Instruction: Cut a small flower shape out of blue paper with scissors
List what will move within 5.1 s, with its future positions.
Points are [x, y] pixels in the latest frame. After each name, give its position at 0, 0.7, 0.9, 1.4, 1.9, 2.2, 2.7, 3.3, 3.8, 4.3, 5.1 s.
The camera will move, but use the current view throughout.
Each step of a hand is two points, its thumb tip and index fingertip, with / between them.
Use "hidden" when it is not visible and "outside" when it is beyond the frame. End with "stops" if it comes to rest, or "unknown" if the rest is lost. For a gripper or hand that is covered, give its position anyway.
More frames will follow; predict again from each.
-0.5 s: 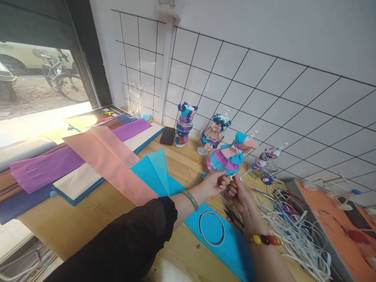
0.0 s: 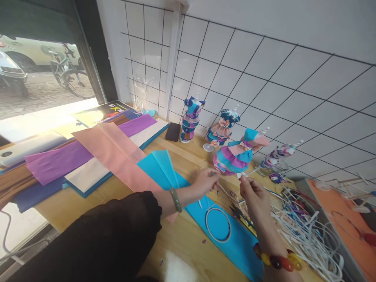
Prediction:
short white tape strip: [200, 204] [200, 204] [200, 203] [200, 201] [201, 199] [201, 199] [209, 208] [218, 211] [228, 216] [218, 198] [218, 198]
left hand: [221, 175]/[221, 177] [180, 172]/[179, 176] [185, 173]/[185, 176] [193, 180]/[195, 182] [195, 186]/[193, 189] [202, 191]/[201, 189] [199, 201]/[199, 196] [197, 196]/[197, 194] [197, 193]/[196, 191] [210, 186]/[209, 183] [219, 196]/[218, 188]
right hand: [241, 177]/[238, 184] [198, 189]/[196, 190] [199, 190]/[196, 193] [198, 189]/[199, 192] [203, 183]/[204, 189] [202, 183]/[204, 188] [207, 191]/[208, 197] [203, 195]/[207, 193] [204, 191]/[206, 195] [219, 182]/[212, 195] [218, 184]/[215, 184]

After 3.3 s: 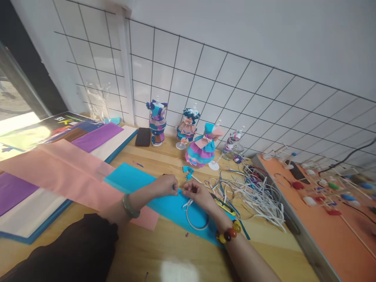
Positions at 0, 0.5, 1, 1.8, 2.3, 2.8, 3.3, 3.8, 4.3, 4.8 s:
small blue paper flower: hidden hidden [189, 176] [190, 182] [189, 178] [188, 184] [186, 182] [189, 173] [202, 167] [201, 163]
short white tape strip: [187, 203] [194, 204] [178, 192] stops
left hand: [176, 195]/[176, 193] [176, 192]/[174, 191] [185, 182]/[184, 179] [192, 188]/[192, 182] [188, 183]/[189, 175] [186, 186]/[185, 179] [187, 187]/[188, 177] [184, 164]/[183, 165] [200, 164]/[200, 165] [200, 162]/[199, 166]
right hand: [181, 192]/[184, 190] [181, 188]/[184, 191] [192, 176]/[189, 189] [193, 178]/[190, 179] [193, 178]/[191, 178] [195, 178]/[195, 180] [187, 181]/[189, 187] unknown

